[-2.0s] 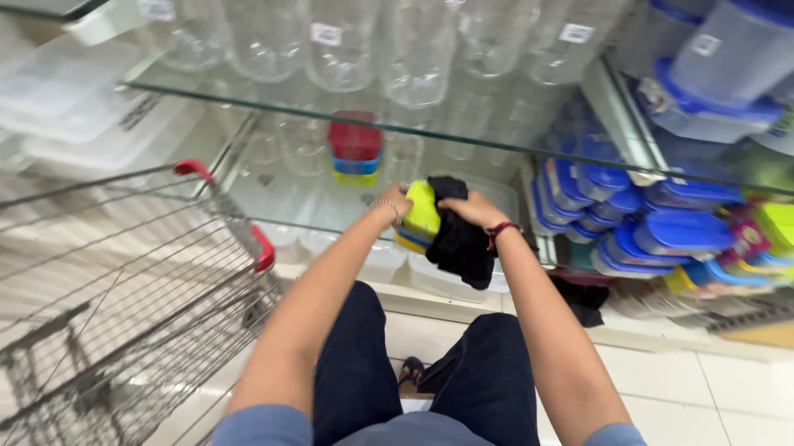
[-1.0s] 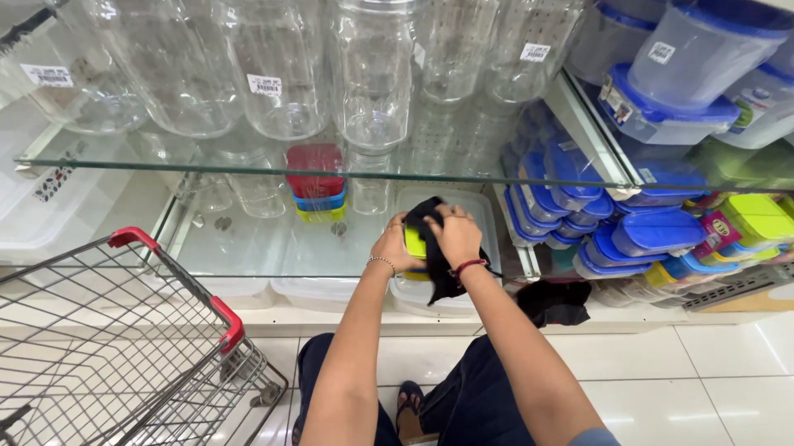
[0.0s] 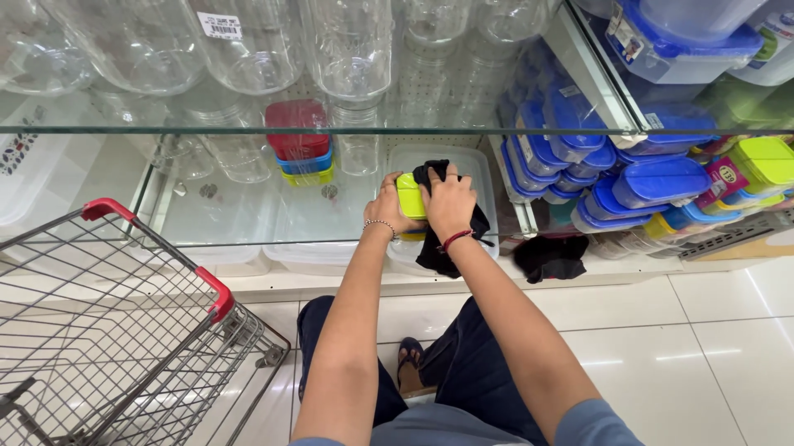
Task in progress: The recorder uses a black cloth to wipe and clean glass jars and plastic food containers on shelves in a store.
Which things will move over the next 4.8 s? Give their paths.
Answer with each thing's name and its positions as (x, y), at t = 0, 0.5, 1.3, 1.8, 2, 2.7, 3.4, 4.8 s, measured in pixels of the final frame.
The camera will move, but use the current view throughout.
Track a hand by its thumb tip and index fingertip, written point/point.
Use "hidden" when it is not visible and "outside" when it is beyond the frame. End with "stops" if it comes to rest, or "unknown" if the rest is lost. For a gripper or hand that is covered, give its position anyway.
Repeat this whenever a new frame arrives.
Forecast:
black cloth: (444, 221) (431, 217) (437, 215) (415, 220) (384, 213) (410, 236) (418, 225) (442, 207)
green-topped pack of small colourful containers: (411, 203) (410, 206) (416, 204) (381, 198) (355, 217) (378, 216) (399, 210) (288, 106)
left hand: (425, 225)/(396, 174) (426, 224)/(396, 172) (427, 227)/(394, 172) (392, 226)/(356, 174) (367, 188)/(341, 192) (387, 205)/(337, 212) (411, 241)/(379, 189) (305, 123)/(226, 90)
right hand: (423, 188)/(432, 169) (413, 199)/(414, 181) (429, 199)/(426, 179) (408, 186)/(412, 170) (369, 203)/(372, 181) (413, 189)/(423, 176) (413, 189)/(416, 171) (307, 148)/(326, 107)

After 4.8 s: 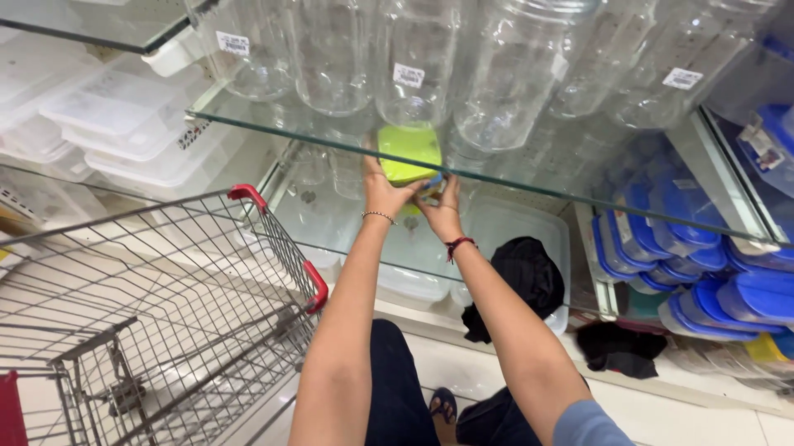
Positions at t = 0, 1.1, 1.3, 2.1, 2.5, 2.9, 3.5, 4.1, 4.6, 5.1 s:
green-topped pack of small colourful containers: (411, 159) (411, 130) (410, 131) (434, 168) (518, 204) (610, 200) (632, 180) (645, 174) stops
red-topped pack of small colourful containers: hidden (410, 196) (407, 195) (425, 220) (481, 240) (549, 238) (579, 225) (598, 222) stops
small clear jar: (465, 190) (465, 190) (465, 190) (465, 190) (465, 190) (465, 190) (465, 190) (465, 190) (448, 186) (433, 185)
left hand: (425, 177)/(366, 137) (388, 174)/(380, 159) (383, 175)/(380, 169) (398, 206)/(394, 202) (457, 219)/(452, 212) (528, 216)/(518, 208) (564, 212)/(553, 201) (505, 194)/(478, 175) (439, 187)/(418, 168) (411, 208)/(399, 178)
right hand: (412, 196)/(441, 164) (434, 187)/(439, 166) (426, 189)/(435, 171) (450, 227)/(452, 206) (506, 246)/(514, 222) (568, 246)/(586, 222) (591, 230)/(610, 213) (545, 213)/(548, 202) (477, 180)/(474, 172) (452, 200)/(460, 172)

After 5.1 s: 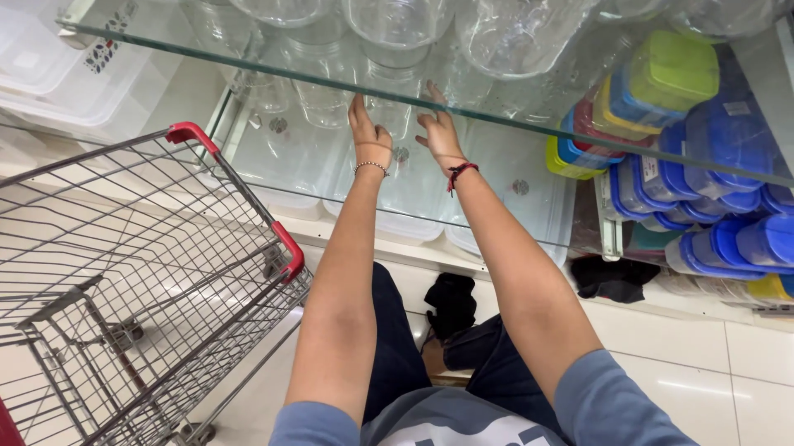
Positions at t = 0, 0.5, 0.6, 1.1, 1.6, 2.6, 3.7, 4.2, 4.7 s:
black cloth: (450, 304) (450, 304) (450, 304) (450, 304) (471, 291) (460, 315) (503, 302) (621, 219) (658, 194)
small clear jar: (395, 99) (413, 89) stops
left hand: (374, 128)/(357, 89) (428, 194)/(420, 168) (440, 224)/(448, 206) (462, 300)/(467, 287) (464, 317)/(465, 295) (461, 320)/(461, 302) (484, 286)/(478, 277) (585, 206)/(585, 172) (589, 128)/(560, 119)
right hand: (421, 117)/(431, 80) (465, 179)/(466, 166) (486, 211)/(485, 201) (491, 304)/(498, 295) (473, 318)/(484, 302) (453, 328)/(462, 323) (508, 325)/(531, 280) (629, 217)/(640, 204) (658, 206)/(645, 202)

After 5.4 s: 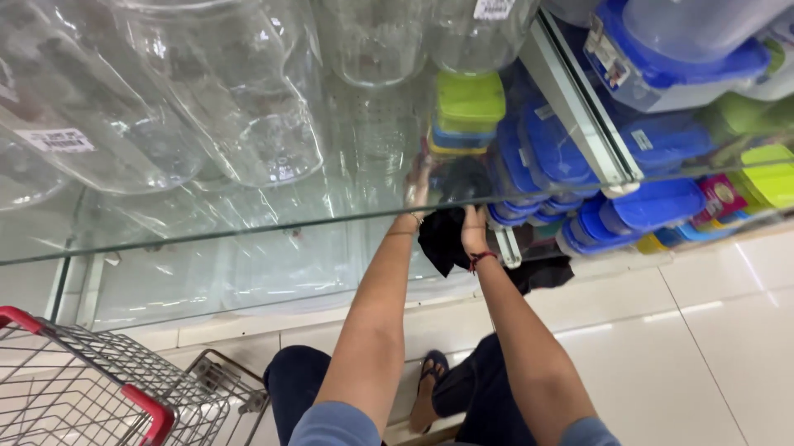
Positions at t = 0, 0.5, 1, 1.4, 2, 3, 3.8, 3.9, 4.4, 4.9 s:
black cloth: (452, 217) (418, 227) (359, 243) (479, 221) (564, 215) (488, 249) (446, 257) (437, 274) (455, 251) (434, 280)
green-topped pack of small colourful containers: (466, 114) (401, 138) (307, 149) stops
red-topped pack of small colourful containers: (437, 167) (400, 187) (315, 209) (325, 211) stops
oval container with blue lid: (555, 146) (555, 146) (555, 146) (555, 146) (593, 142) (430, 249) (412, 283) (410, 290) (420, 285) (430, 279)
left hand: (428, 157)/(422, 138) (375, 183)/(376, 177) (300, 201)/(308, 200) (378, 209)/(383, 212) (562, 135)/(513, 137) (409, 235)/(393, 222) (418, 302)/(393, 263) (422, 307)/(396, 266) (425, 306)/(398, 265) (425, 296)/(399, 252)
right hand: (469, 199)/(465, 193) (427, 216)/(429, 198) (358, 224)/(357, 206) (502, 226)/(493, 217) (592, 187)/(588, 184) (495, 225)/(523, 193) (443, 247)/(428, 223) (424, 272)/(412, 249) (441, 248)/(436, 230) (425, 278)/(411, 260)

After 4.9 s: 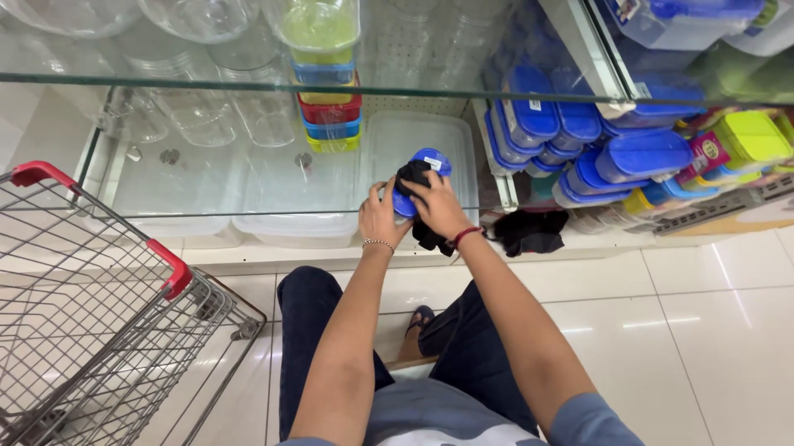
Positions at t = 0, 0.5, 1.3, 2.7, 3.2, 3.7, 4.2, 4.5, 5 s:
black cloth: (423, 201) (431, 197) (439, 195) (431, 214) (423, 212) (428, 203) (482, 188) (528, 163) (518, 174)
oval container with blue lid: (419, 182) (425, 203) (418, 199) (413, 123) (396, 116) (405, 89) stops
oval container with blue lid: (531, 105) (531, 105) (531, 105) (531, 105) (531, 105) (531, 105) (531, 105) (531, 105) (539, 80)
left hand: (413, 222)/(393, 177) (396, 203)/(385, 178) (429, 232)/(406, 191) (414, 161)/(379, 150) (385, 160)/(365, 147) (381, 174)/(372, 153) (443, 140)/(416, 134) (523, 107)/(502, 103) (512, 125)/(494, 109)
right hand: (415, 198)/(404, 180) (425, 195)/(416, 178) (437, 202)/(425, 185) (421, 161)/(432, 142) (421, 152)/(426, 125) (419, 165)/(446, 135) (516, 165)/(531, 161) (568, 134)/(583, 134) (543, 132)/(551, 125)

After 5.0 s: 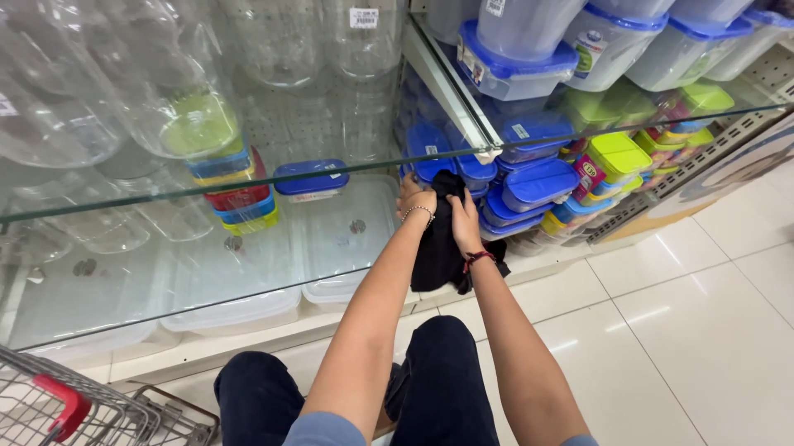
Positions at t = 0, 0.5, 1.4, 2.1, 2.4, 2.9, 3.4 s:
black cloth: (440, 235) (420, 252) (390, 253) (391, 246) (368, 252) (368, 272) (367, 257)
oval container with blue lid: (429, 155) (390, 185) (358, 252) (351, 251) (349, 251) (356, 249) (337, 271)
left hand: (429, 186)/(410, 173) (369, 194)/(357, 190) (376, 277)/(338, 248) (371, 280)/(334, 251) (368, 280)/(334, 251) (363, 277)/(335, 238) (365, 283)/(343, 244)
right hand: (451, 195)/(460, 184) (431, 211)/(442, 196) (381, 247)/(372, 235) (380, 236)/(375, 226) (360, 255)/(355, 242) (359, 255)/(351, 244) (352, 253)/(346, 237)

